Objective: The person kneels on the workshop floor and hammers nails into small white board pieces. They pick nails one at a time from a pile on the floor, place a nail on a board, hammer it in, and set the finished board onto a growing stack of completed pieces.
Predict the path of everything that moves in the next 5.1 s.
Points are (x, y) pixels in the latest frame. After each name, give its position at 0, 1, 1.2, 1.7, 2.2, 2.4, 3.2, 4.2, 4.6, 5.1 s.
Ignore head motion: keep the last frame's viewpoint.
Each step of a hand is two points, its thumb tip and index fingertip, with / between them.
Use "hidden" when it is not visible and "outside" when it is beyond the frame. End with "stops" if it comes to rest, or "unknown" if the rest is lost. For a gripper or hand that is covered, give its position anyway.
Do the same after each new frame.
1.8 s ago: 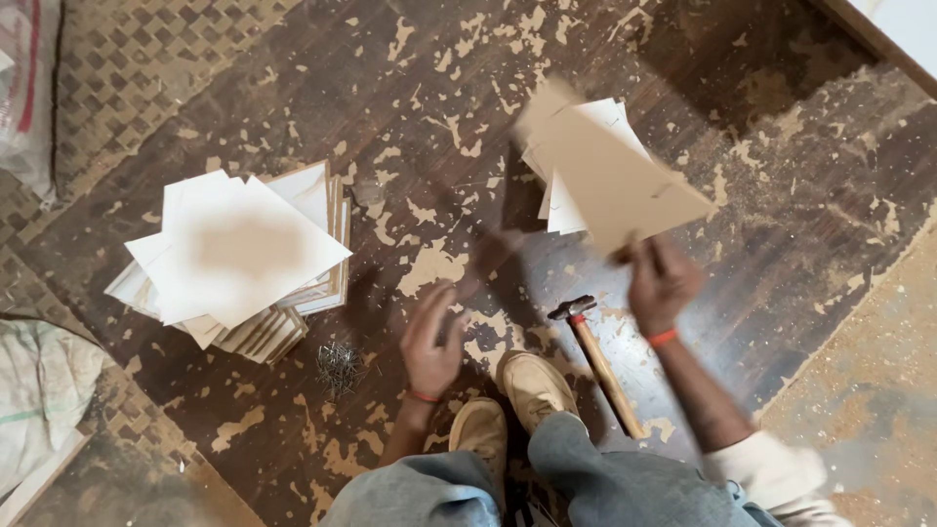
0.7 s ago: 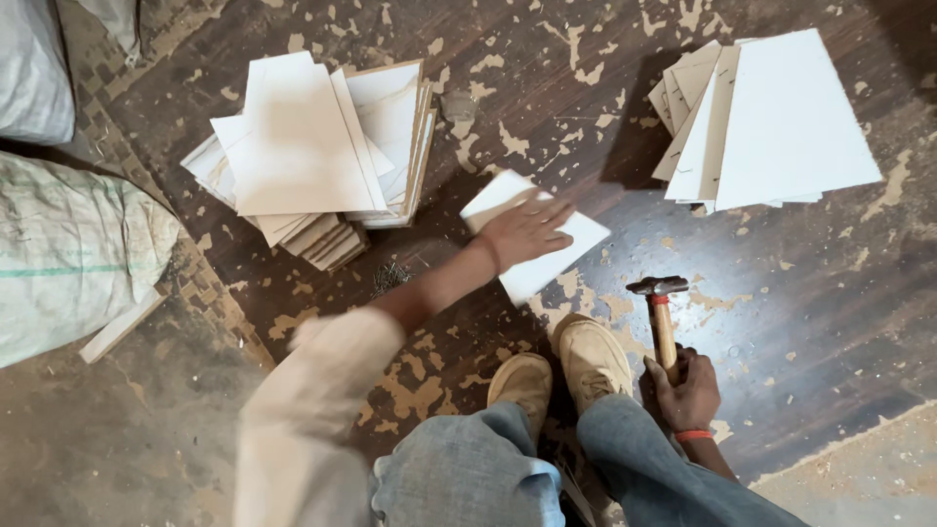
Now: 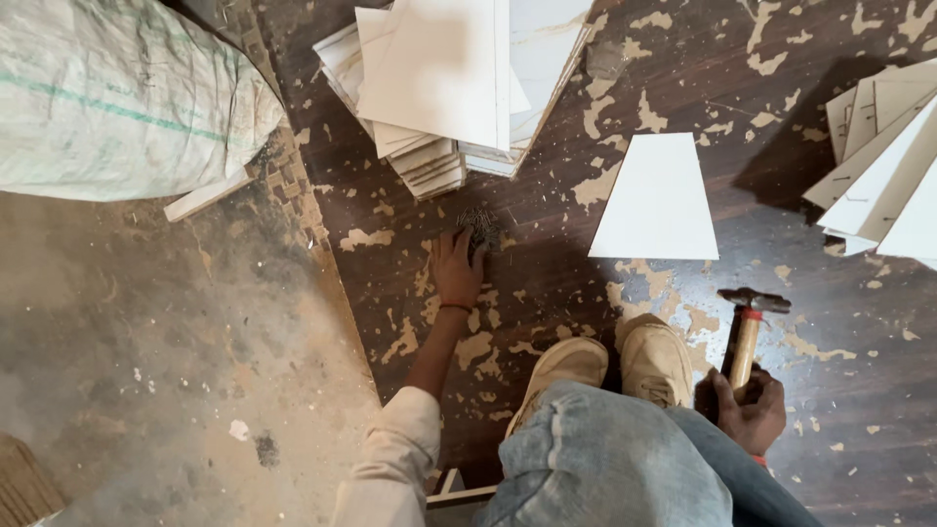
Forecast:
wooden-handled hammer: (745, 348) (731, 284) (739, 263) (709, 229) (701, 231) (725, 253) (753, 329) (750, 329) (726, 330) (712, 303)
left hand: (477, 245)/(467, 232) (674, 163)/(677, 155) (670, 164)/(673, 159) (671, 163)/(675, 140) (672, 163)/(675, 140) (674, 165)/(676, 142) (498, 205)/(494, 195) (678, 239)/(683, 233) (673, 240)/(684, 234) (679, 238)/(687, 222)
right hand: (718, 374)/(745, 380) (722, 337)/(717, 344) (732, 330)/(718, 328) (713, 293)/(695, 305) (708, 293)/(699, 302) (723, 311)/(712, 322) (740, 374)/(738, 388) (738, 372)/(719, 390) (721, 383)/(706, 395) (710, 371)/(706, 380)

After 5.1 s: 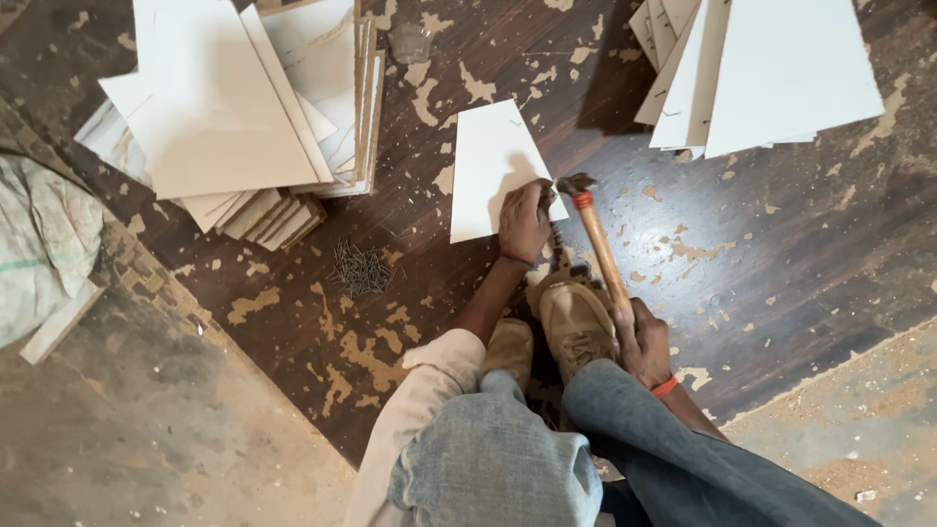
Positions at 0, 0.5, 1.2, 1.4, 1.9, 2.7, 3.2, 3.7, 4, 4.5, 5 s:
wooden-handled hammer: (599, 246) (647, 274) (658, 279) (658, 281) (620, 251) (553, 196) (557, 186) (647, 291) (626, 270) (632, 214) (638, 281)
small metal nail: (553, 187) (565, 170) (584, 143) stops
left hand: (550, 196)/(550, 178) (553, 194)/(555, 180) (410, 238)/(405, 235) (414, 219)/(414, 215) (488, 139)/(489, 127) (497, 139)/(485, 117) (498, 135)/(484, 112) (378, 247)/(367, 239) (370, 249)/(364, 236) (385, 242)/(387, 224) (546, 197)/(549, 186)
right hand: (615, 311)/(618, 318) (649, 330)/(642, 335) (651, 329)/(647, 350) (653, 330)/(646, 348) (635, 314)/(628, 334) (574, 253)/(578, 268) (579, 242)/(575, 253) (654, 339)/(652, 350) (635, 329)/(632, 334) (632, 258)/(628, 281) (640, 335)/(630, 354)

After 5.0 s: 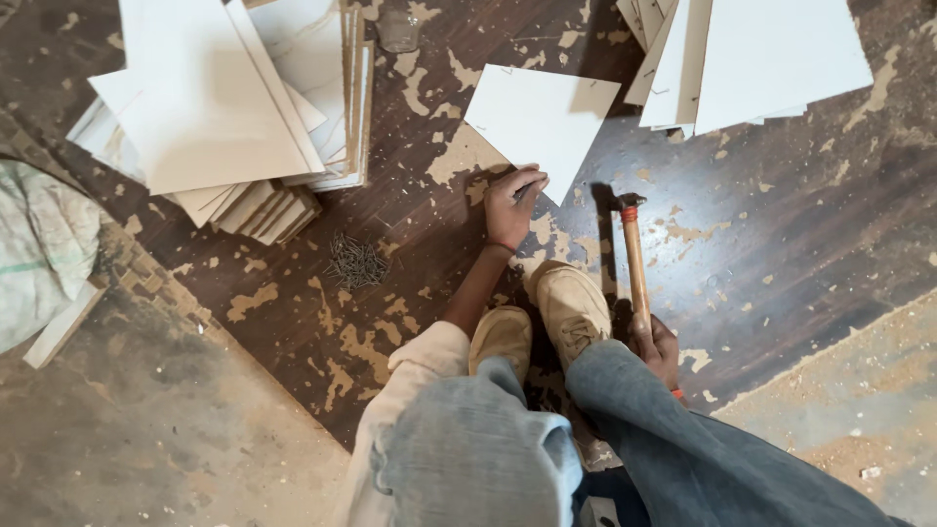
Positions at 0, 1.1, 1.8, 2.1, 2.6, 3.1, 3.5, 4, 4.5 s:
wooden-handled hammer: (635, 263) (599, 236) (643, 261) (643, 261) (643, 261) (634, 246) (633, 245) (568, 168) (575, 187)
white trapezoid board: (543, 124) (543, 124) (487, 200) (713, 29) (682, 59) stops
white trapezoid board: (215, 95) (215, 95) (215, 95) (215, 95) (220, 94) (165, 90) (485, 170) (463, 175) (463, 175)
left hand: (540, 182)/(543, 171) (543, 184)/(545, 161) (479, 253)/(476, 245) (356, 273)/(326, 247) (275, 182)/(199, 56) (198, 162)/(171, 141) (505, 234)/(501, 211) (420, 228)/(407, 220) (351, 253)/(351, 246)
right hand: (639, 318)/(629, 337) (618, 295)/(612, 304) (527, 198)/(528, 209) (715, 126)/(708, 136) (641, 234)/(663, 220) (615, 252)/(647, 245) (621, 254)/(650, 247) (564, 188)/(590, 167) (589, 224)/(620, 217)

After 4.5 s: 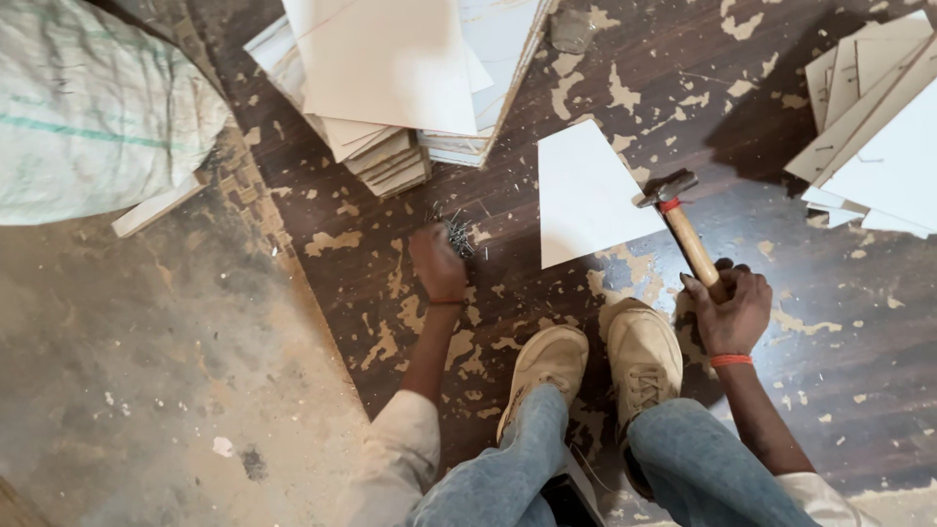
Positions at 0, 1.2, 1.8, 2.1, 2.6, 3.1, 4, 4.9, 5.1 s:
wooden-handled hammer: (690, 242) (649, 205) (659, 189) (749, 245) (755, 254) (755, 261) (698, 293) (750, 301) (749, 302)
white trapezoid board: (590, 195) (590, 195) (590, 195) (590, 195) (590, 195) (590, 195) (590, 195) (659, 176) (671, 175)
small metal nail: hidden (601, 130) (597, 130) (625, 130) stops
small metal nail: hidden hidden hidden hidden hidden (660, 198) (661, 211) (719, 154) (736, 137)
left hand: (443, 232)/(444, 225) (597, 146)/(594, 122) (601, 139)/(598, 112) (541, 174)/(534, 163) (450, 208)/(447, 201) (638, 209)/(650, 194) (638, 218)/(644, 204) (701, 193)/(698, 161) (574, 198)/(569, 181)
right hand: (684, 282)/(720, 286) (657, 270)/(649, 281) (664, 254)/(659, 265) (730, 301)/(723, 298) (729, 304)/(724, 315) (731, 310)/(720, 329) (697, 348)/(697, 352) (730, 352)/(722, 367) (729, 350)/(721, 367)

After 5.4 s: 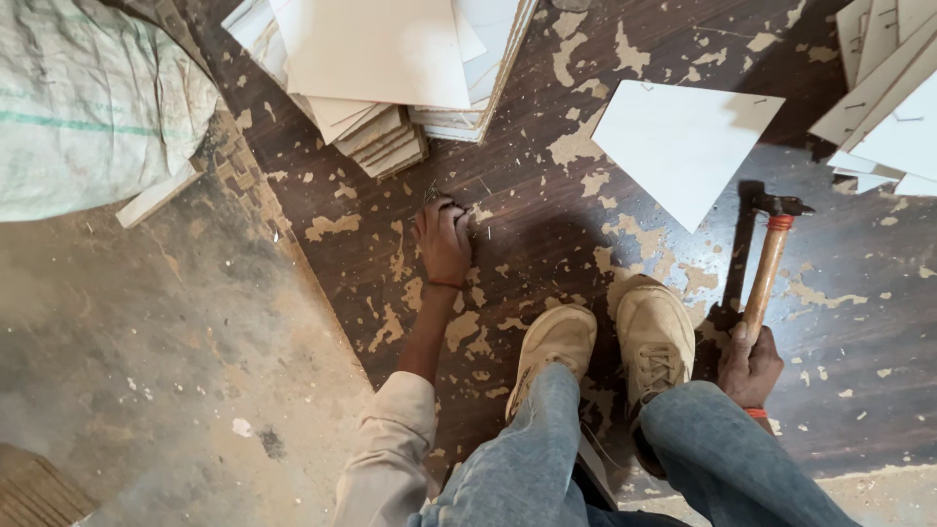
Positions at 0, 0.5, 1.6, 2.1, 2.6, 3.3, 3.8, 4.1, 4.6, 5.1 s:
wooden-handled hammer: (766, 274) (767, 281) (676, 234) (671, 224) (707, 239) (756, 269) (755, 261) (753, 261) (714, 260) (698, 261)
small metal nail: hidden hidden (625, 152) (621, 149) (608, 132) (588, 106) stops
small metal nail: hidden hidden hidden hidden hidden hidden (489, 232) (513, 225) (624, 176) (626, 178)
left hand: (465, 213)/(459, 212) (521, 177)/(517, 153) (620, 156)/(628, 144) (614, 160)/(616, 135) (625, 154)/(624, 138) (546, 146)/(535, 135) (481, 233)/(478, 228) (509, 213)/(504, 207) (620, 181)/(624, 173) (619, 186)/(623, 181)
right hand: (742, 324)/(733, 338) (748, 334)/(733, 353) (679, 293)/(681, 306) (678, 288)/(680, 292) (704, 302)/(695, 309) (737, 321)/(730, 338) (737, 316)/(724, 327) (738, 317)/(725, 330) (712, 329)/(697, 338) (701, 320)/(692, 335)

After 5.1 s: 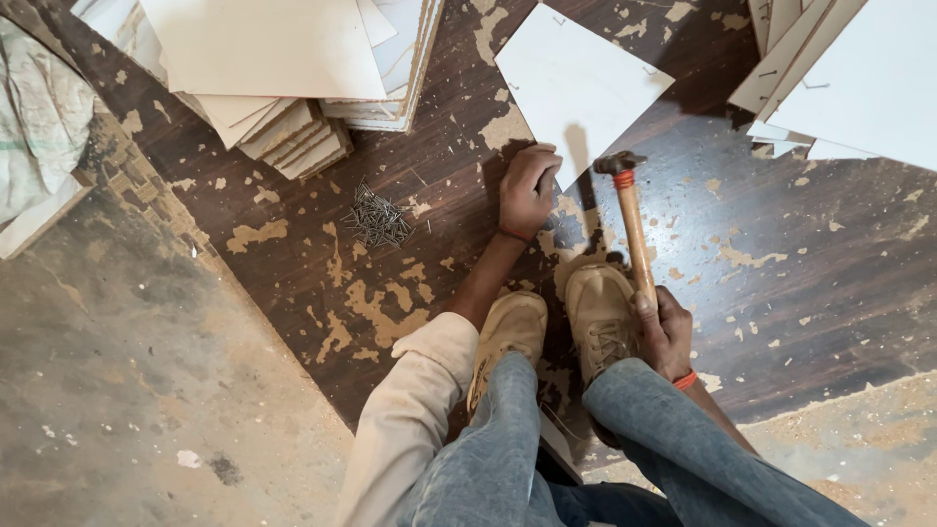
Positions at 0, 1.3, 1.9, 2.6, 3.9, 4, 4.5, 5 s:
wooden-handled hammer: (634, 234) (662, 236) (659, 255) (659, 255) (654, 232) (655, 228) (642, 212) (667, 177)
white trapezoid board: (575, 89) (575, 89) outside outside stops
white trapezoid board: (271, 47) (271, 47) (271, 47) outside (570, 92) (552, 150) (529, 150) (529, 150)
left hand: (554, 166)/(557, 161) (558, 162)/(561, 153) (579, 207)/(558, 170) (332, 117)/outside (573, 59)/(582, 33) (580, 136)/(604, 125) (403, 230)/(374, 213) (363, 236)/(359, 229)
right hand: (642, 292)/(635, 307) (659, 298)/(666, 297) (858, 163)/(851, 146) (766, 242)/(781, 219) (646, 263)/(668, 256) (647, 261)/(669, 257) (619, 229)/(627, 222) (643, 232)/(650, 227)

